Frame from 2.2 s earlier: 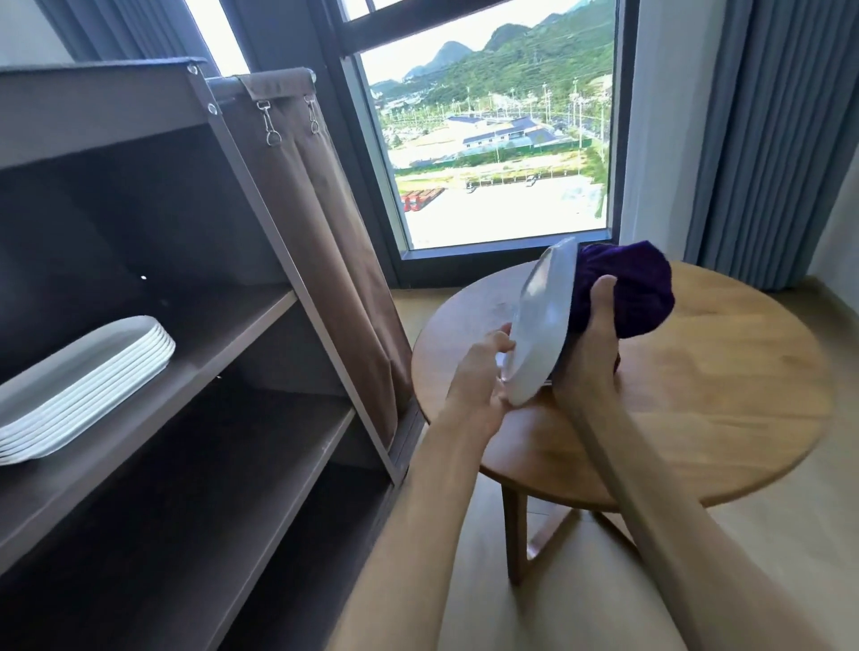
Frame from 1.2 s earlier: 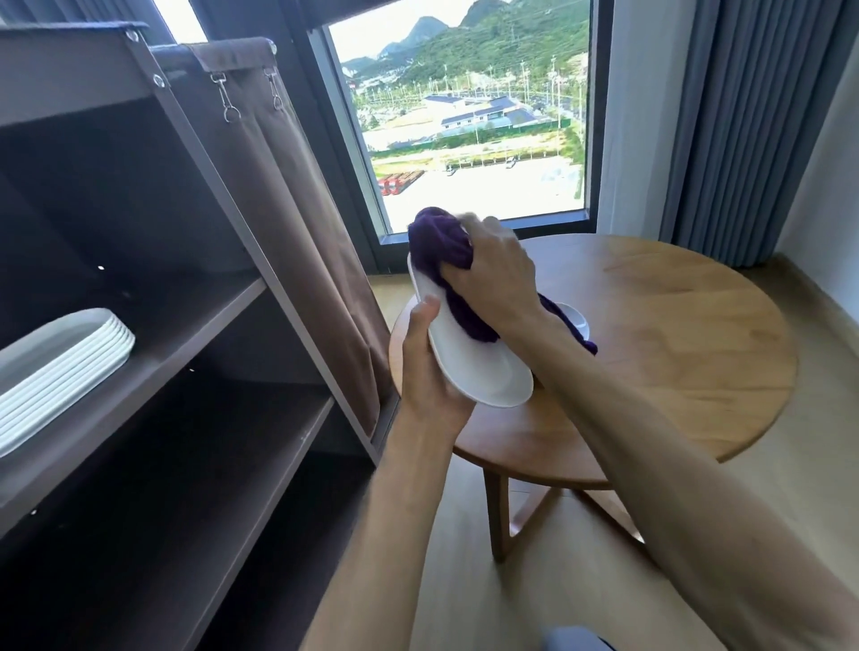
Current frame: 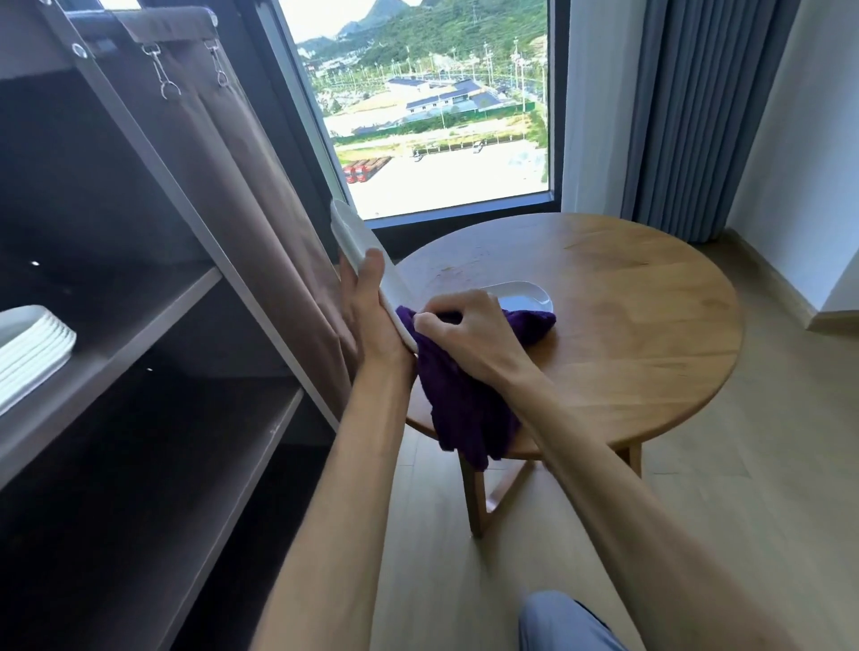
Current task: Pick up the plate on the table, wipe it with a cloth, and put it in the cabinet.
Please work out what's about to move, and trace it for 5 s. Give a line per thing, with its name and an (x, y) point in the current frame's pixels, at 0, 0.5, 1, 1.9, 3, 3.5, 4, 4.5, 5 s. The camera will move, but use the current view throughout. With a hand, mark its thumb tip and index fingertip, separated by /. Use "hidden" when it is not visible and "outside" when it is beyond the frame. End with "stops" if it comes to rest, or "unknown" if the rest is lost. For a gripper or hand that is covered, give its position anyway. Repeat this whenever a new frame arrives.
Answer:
white oval plate: (376, 271) (407, 310) (392, 266) (481, 313) (445, 252) (451, 300) (430, 247) (315, 281) outside
purple cloth: (464, 389) (446, 322) (484, 387) (526, 287) (486, 344) (506, 297) (529, 373) (542, 349) (542, 349)
left hand: (392, 247)/(385, 248) (424, 291)/(432, 264) (410, 276)/(390, 247) (482, 330)/(489, 335) (443, 266)/(446, 261) (455, 323)/(442, 283) (440, 297)/(428, 271) (327, 330)/(316, 311) outside
right hand: (423, 319)/(438, 344) (389, 234)/(394, 236) (432, 321)/(432, 333) (513, 188)/(502, 197) (464, 256)/(471, 262) (481, 220)/(479, 239) (535, 296)/(537, 298) (406, 243)/(386, 226) (58, 252)/(27, 259)

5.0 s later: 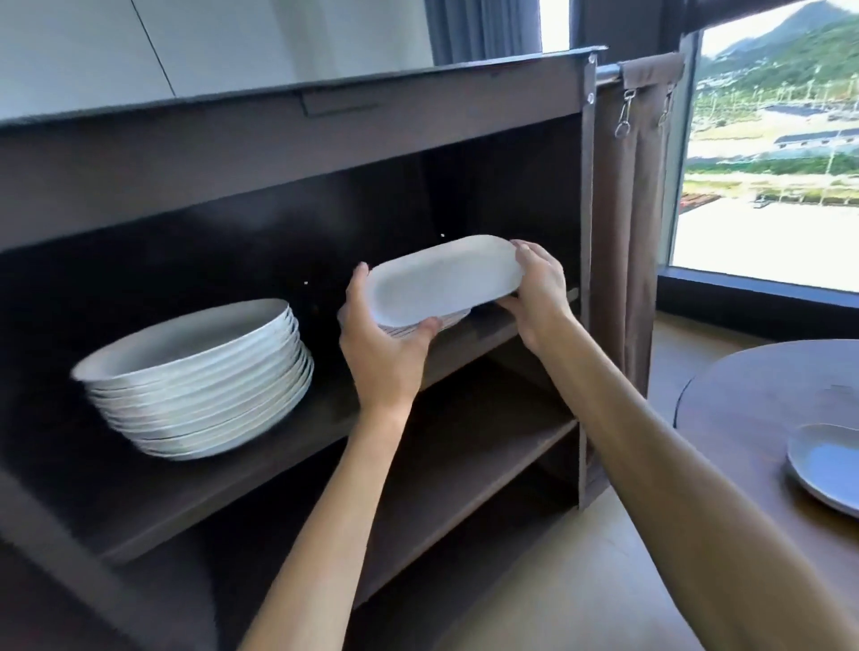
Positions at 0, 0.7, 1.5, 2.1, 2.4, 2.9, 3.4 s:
white oval plate: (443, 281) (404, 292) (416, 299) (416, 299) (416, 299) (416, 299) hidden
white oval plate: (829, 463) (829, 463) (829, 463) outside outside (851, 459) outside
left hand: (441, 320)/(367, 268) (403, 309)/(360, 291) (625, 318)/(625, 308) (795, 451)/(804, 449) (782, 408)/(783, 406) (847, 406)/outside (846, 404)/outside
right hand: (515, 251)/(497, 250) (441, 259)/(448, 262) (692, 322)/(679, 315) outside outside outside outside

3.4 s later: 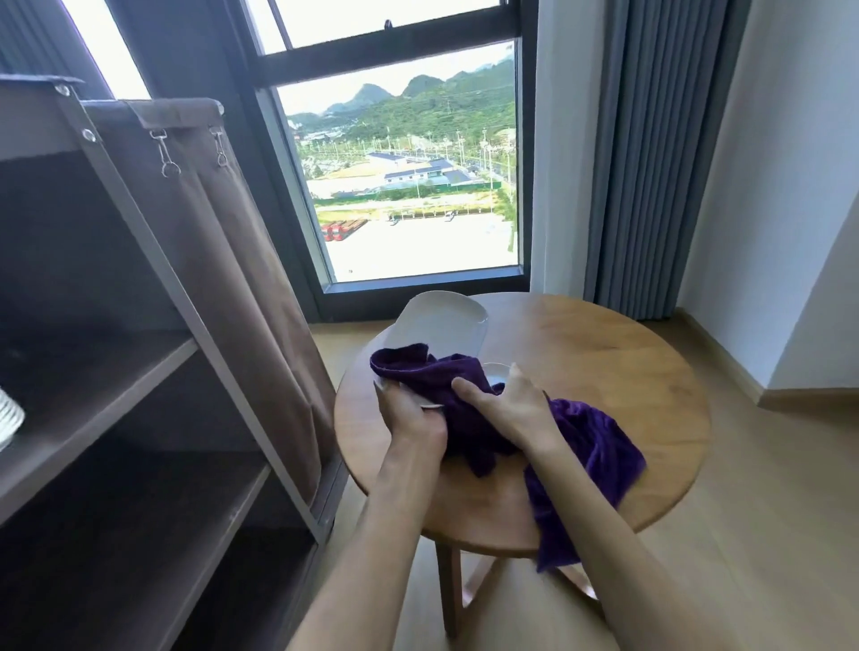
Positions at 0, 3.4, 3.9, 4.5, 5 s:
white oval plate: (434, 338) hidden hidden (421, 354) (408, 355)
purple cloth: (490, 419) (458, 437) (460, 445) (459, 442) (477, 469)
right hand: (457, 374)/(496, 379) (416, 332)/(414, 340) (420, 367)/(409, 354) (424, 337)/(424, 345) (447, 386)/(432, 365)

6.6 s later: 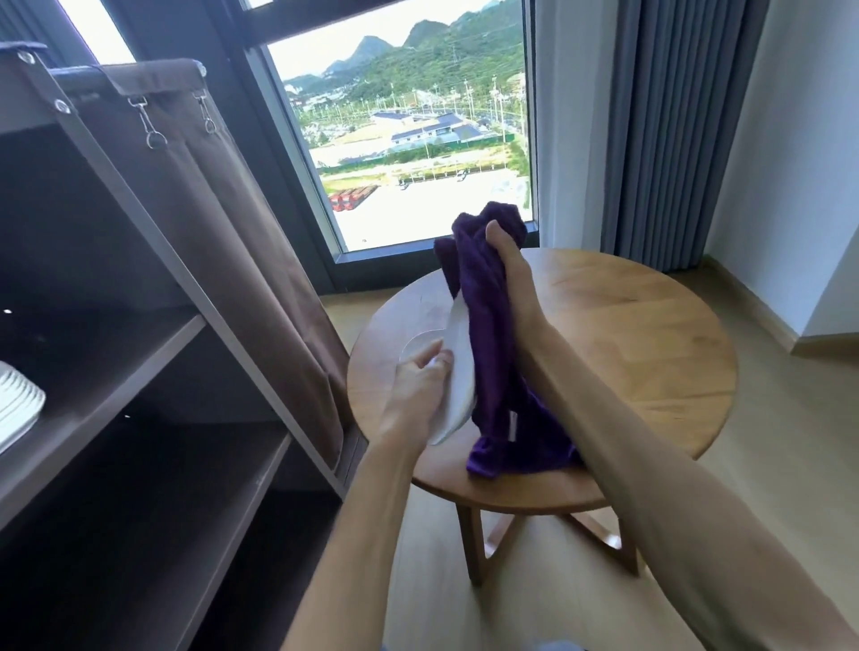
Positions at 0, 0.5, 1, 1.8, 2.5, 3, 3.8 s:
white oval plate: (456, 369) (439, 365) (410, 280) (405, 304) (440, 364) (438, 348) (395, 303)
purple cloth: (499, 342) (486, 338) (470, 389) (479, 381) (529, 345) (509, 353) (466, 362)
left hand: (439, 359)/(457, 348) (463, 340)/(463, 304) (406, 295)/(421, 288) (407, 303)/(409, 293) (359, 288)/(408, 306) (427, 325)/(428, 329) (394, 316)/(413, 324)
right hand: (481, 232)/(459, 248) (464, 234)/(463, 273) (433, 298)/(419, 333) (458, 305)/(452, 309) (468, 302)/(465, 284) (481, 266)/(477, 293) (416, 259)/(420, 292)

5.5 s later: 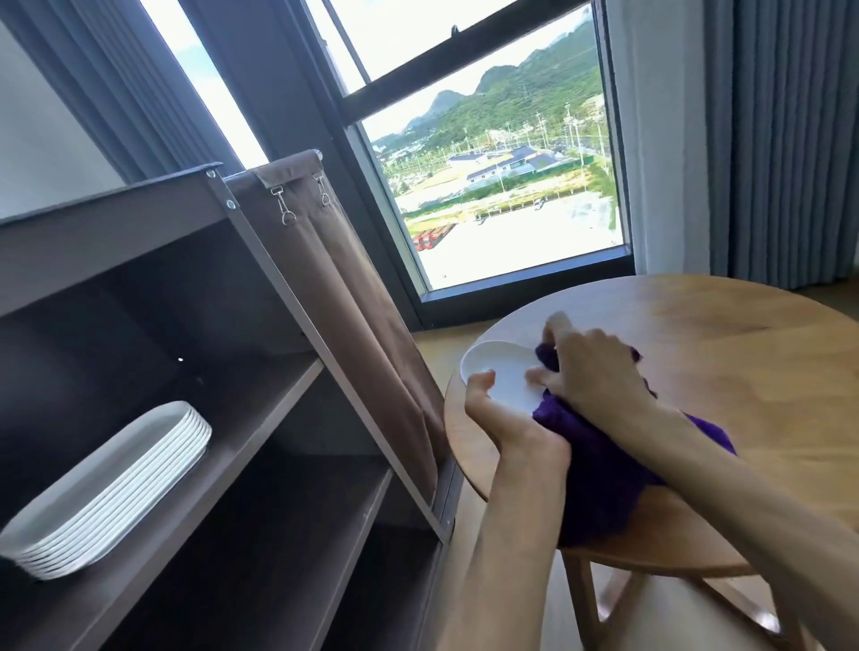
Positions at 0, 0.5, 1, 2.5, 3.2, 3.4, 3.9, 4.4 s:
white oval plate: (510, 377) (474, 384) (457, 391) (48, 482) (93, 462) hidden hidden hidden
white oval plate: (542, 392) (542, 392) (542, 392) (542, 392) (542, 392) (542, 392) (542, 373) (526, 367)
purple cloth: (600, 450) (576, 450) (653, 427) hidden (650, 422) (650, 422) (632, 419) (539, 382)
left hand: (502, 365)/(530, 359) (435, 363)/(463, 368) (377, 380)/(409, 359) (76, 494)/(6, 518) (377, 365)/(371, 348) (492, 374)/(477, 380) (528, 363)/(530, 364) (511, 344)/(541, 346)
right hand: (527, 359)/(549, 345) (532, 406)/(517, 386) (691, 357)/(696, 347) (112, 395)/(137, 424) (391, 331)/(380, 341) (559, 357)/(556, 359) (591, 381)/(648, 356) (522, 318)/(525, 335)

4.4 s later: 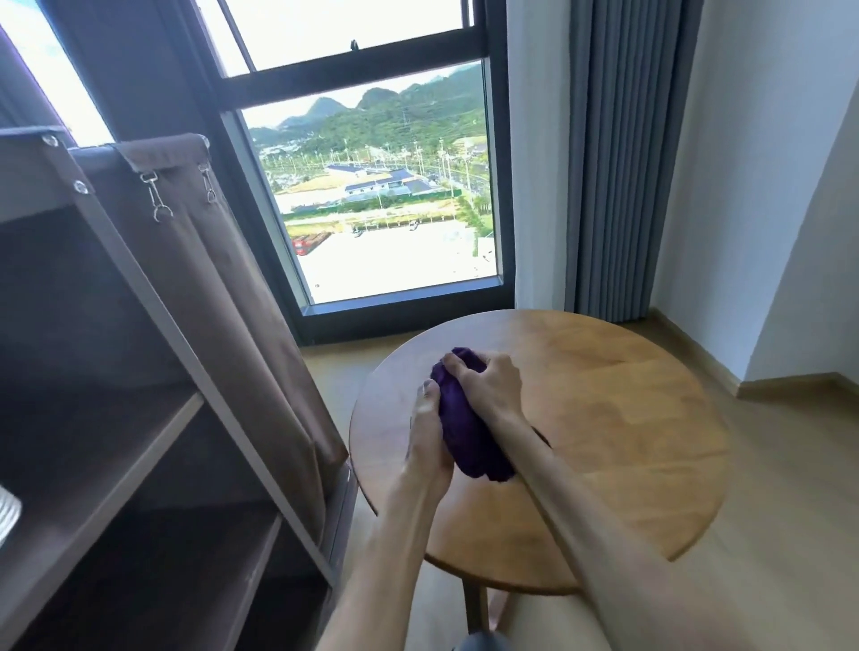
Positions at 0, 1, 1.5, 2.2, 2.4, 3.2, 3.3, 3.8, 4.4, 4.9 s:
white oval plate: (490, 393) hidden (534, 479) (522, 442) (576, 438) (603, 607) hidden (574, 561) (613, 485) hidden
purple cloth: (468, 419) (494, 372) (500, 389) (527, 405) (533, 406) (515, 426) (530, 428) (527, 399) (534, 418) (520, 395)
left hand: (436, 378)/(462, 379) (398, 389)/(408, 359) (432, 381)/(432, 376) (406, 396)/(415, 390) (424, 405)/(425, 398) (398, 388)/(405, 387) (415, 414)/(420, 408) (500, 411)/(500, 417) (441, 386)/(425, 372) (474, 364)/(507, 373)
right hand: (447, 352)/(447, 368) (475, 347)/(473, 350) (484, 388)/(487, 363) (515, 396)/(524, 383) (522, 391)/(533, 385) (504, 415)/(516, 399) (516, 421)/(529, 407) (514, 403)/(504, 364) (514, 417)/(530, 407) (509, 403)/(532, 352)

